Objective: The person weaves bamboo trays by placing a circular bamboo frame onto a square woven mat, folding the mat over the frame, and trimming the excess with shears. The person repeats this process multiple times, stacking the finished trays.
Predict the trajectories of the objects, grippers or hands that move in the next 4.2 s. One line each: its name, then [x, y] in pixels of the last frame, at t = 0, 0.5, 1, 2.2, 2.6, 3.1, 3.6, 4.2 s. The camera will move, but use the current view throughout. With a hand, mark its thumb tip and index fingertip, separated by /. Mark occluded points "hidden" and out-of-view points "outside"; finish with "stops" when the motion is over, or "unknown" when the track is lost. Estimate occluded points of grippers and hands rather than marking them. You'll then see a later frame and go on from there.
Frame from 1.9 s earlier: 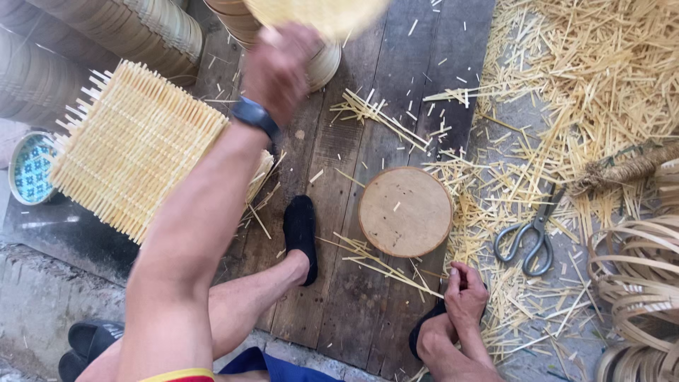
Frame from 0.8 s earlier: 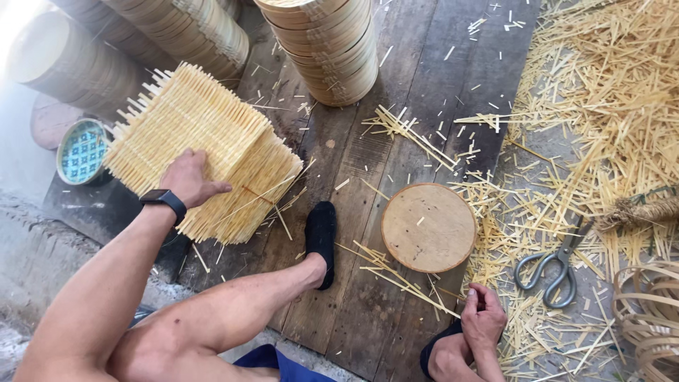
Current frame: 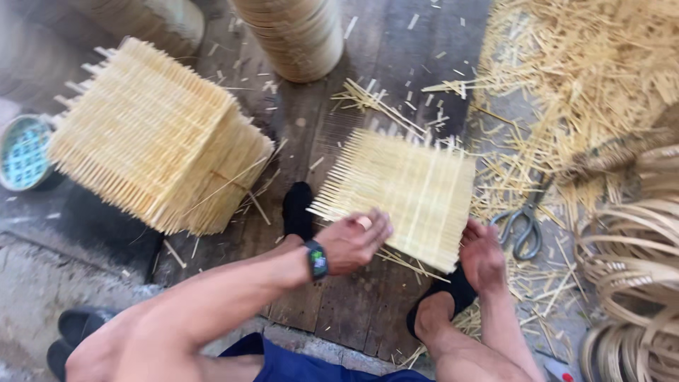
thin bamboo hoop: hidden hidden hidden [491, 184] [458, 199] [434, 206] [415, 207] [400, 198]
left hand: [363, 242]/[383, 221] [352, 186]/[346, 182] [351, 185]/[344, 177] [403, 146]/[421, 158] [388, 159]/[391, 177] [380, 155]/[377, 175] [378, 155]/[374, 174] [355, 187]/[351, 179]
right hand: [477, 229]/[459, 222] [434, 211]/[441, 203] [533, 219]/[557, 220] [578, 223]/[571, 216] [547, 168]/[522, 189] [510, 186]/[490, 200] [478, 201]/[467, 203] [446, 207]/[451, 199]

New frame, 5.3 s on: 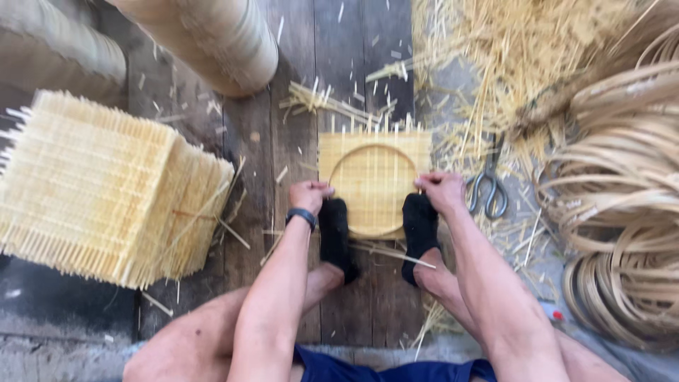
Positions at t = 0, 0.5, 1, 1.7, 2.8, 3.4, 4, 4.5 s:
woven bamboo mat: [375, 183] [385, 174] [388, 171] [378, 189] [377, 190] [370, 191] [371, 193] [390, 176]
thin bamboo hoop: [373, 189] [385, 185] [389, 181] [378, 189] [379, 191] [370, 192] [372, 193] [390, 176]
left hand: [331, 190]/[326, 186] [373, 150]/[370, 141] [379, 141]/[375, 142] [376, 139]/[370, 149] [340, 159]/[335, 162] [332, 163]/[332, 168] [330, 172]/[326, 178] [379, 169]/[377, 153]
right hand: [418, 182]/[423, 177] [369, 237]/[365, 186] [358, 229]/[359, 188] [389, 141]/[387, 141] [348, 148]/[364, 150] [337, 148]/[357, 139] [334, 153]/[348, 149] [526, 214]/[534, 213]

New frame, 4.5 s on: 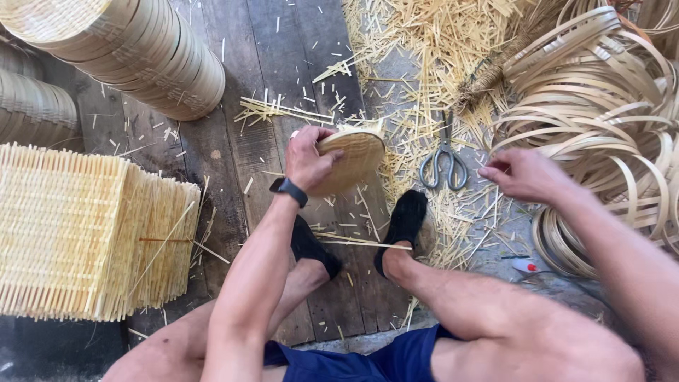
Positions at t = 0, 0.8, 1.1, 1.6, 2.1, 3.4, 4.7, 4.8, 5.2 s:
woven bamboo mat: [346, 161] [325, 179] [333, 181] [330, 186] [339, 182] stops
thin bamboo hoop: [346, 161] [325, 180] [333, 182] [331, 186] [339, 182] stops
round wooden mold block: hidden [326, 178] [333, 181] [330, 185] [339, 181] stops
large metal shears: [445, 153] [441, 166] [432, 173] [378, 184] [383, 172] [393, 169] [389, 168] [380, 164] [380, 161]
left hand: [334, 157]/[329, 142] [347, 198]/[321, 150] [352, 201]/[334, 155] [342, 202]/[320, 160] [362, 185]/[328, 156] [359, 204]/[347, 158] [363, 193]/[323, 161] [364, 186]/[322, 162] [363, 203]/[344, 163]
right hand: [477, 173]/[486, 171] [432, 192]/[437, 191] [419, 190]/[426, 198] [370, 201]/[382, 213] [394, 185]/[412, 174] [408, 169]/[413, 169] [396, 173]/[407, 163] [393, 177]/[409, 160] [396, 170]/[410, 160]

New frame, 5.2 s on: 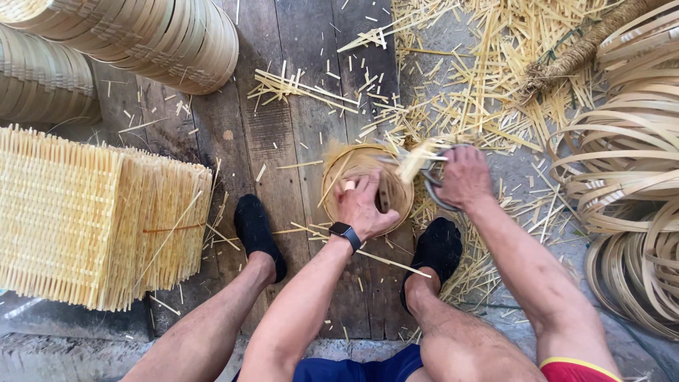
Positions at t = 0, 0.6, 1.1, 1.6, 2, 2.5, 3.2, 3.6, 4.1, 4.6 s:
woven bamboo mat: [367, 190] [366, 193] [371, 192] [370, 192] [370, 193] [372, 195] [379, 202] [379, 201] [379, 183] [372, 177]
thin bamboo hoop: [367, 190] [366, 193] [371, 192] [370, 192] [370, 193] [372, 195] [379, 202] [379, 201] [379, 183] [372, 177]
round wooden mold block: [368, 190] [367, 193] [372, 192] [370, 192] [370, 193] [370, 195] [377, 202] [378, 202] [377, 182] [373, 176]
large metal shears: [422, 162] [431, 167] [434, 167] [429, 164] [430, 167] [485, 139] stops
left hand: [395, 215]/[377, 166] [378, 224]/[383, 175] [380, 218]/[371, 164] [386, 223]/[385, 170] [377, 226]/[394, 183] [369, 157]/[363, 146] [375, 154]/[372, 149] [344, 185]/[338, 180] [356, 214]/[361, 213] [346, 206]/[348, 201]
right hand: [441, 174]/[460, 163] [453, 170]/[460, 168] [454, 168]/[464, 168] [450, 173]/[463, 165] [454, 167]/[461, 168] [445, 177]/[465, 164] [416, 192]/[424, 186] [416, 208]/[418, 206] [412, 208]/[410, 208] [411, 203]/[421, 193]

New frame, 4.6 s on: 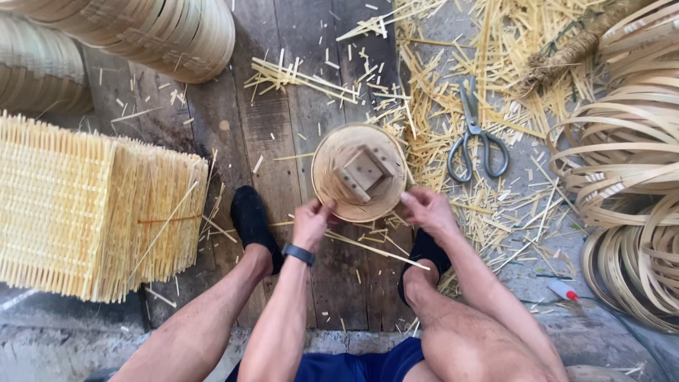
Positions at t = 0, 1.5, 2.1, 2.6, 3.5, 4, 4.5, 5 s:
woven bamboo mat: [360, 173] [304, 171] [352, 174] [347, 121] outside outside outside hidden
thin bamboo hoop: [360, 173] [304, 171] [352, 174] [347, 121] outside outside outside hidden
round wooden mold block: [361, 172] [370, 190] [361, 185] [353, 181] stops
left hand: [333, 202]/[336, 198] [243, 140]/[256, 145] [332, 140]/[322, 132] [319, 180]/[334, 162] outside outside outside [114, 240]/[63, 228]
right hand: [399, 199]/[409, 189] [433, 190]/[417, 186] [419, 209]/[417, 199] [416, 213]/[413, 206] [416, 212]/[414, 205] stops

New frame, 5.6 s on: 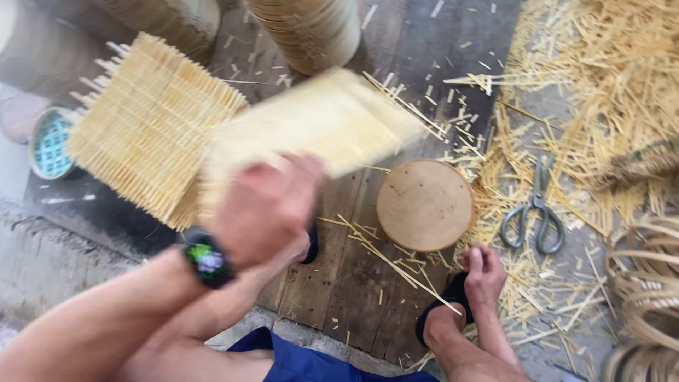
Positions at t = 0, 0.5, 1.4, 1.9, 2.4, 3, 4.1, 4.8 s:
woven bamboo mat: [313, 133] [434, 202] [437, 211] stops
thin bamboo hoop: hidden hidden outside outside [545, 252] [469, 223] [444, 215] [433, 210]
left hand: [294, 195]/[305, 175] [398, 212]/[392, 189] [372, 171]/[353, 151] [379, 165]/[366, 148] [482, 143]/[501, 159] [416, 156]/[411, 176] [386, 180]/[388, 198] [387, 196]/[384, 186]
right hand: [477, 248]/[472, 243] [467, 227]/[473, 221] outside outside [673, 372]/[657, 340] [553, 207]/[543, 188] [529, 208]/[508, 223] [481, 225]/[489, 213]

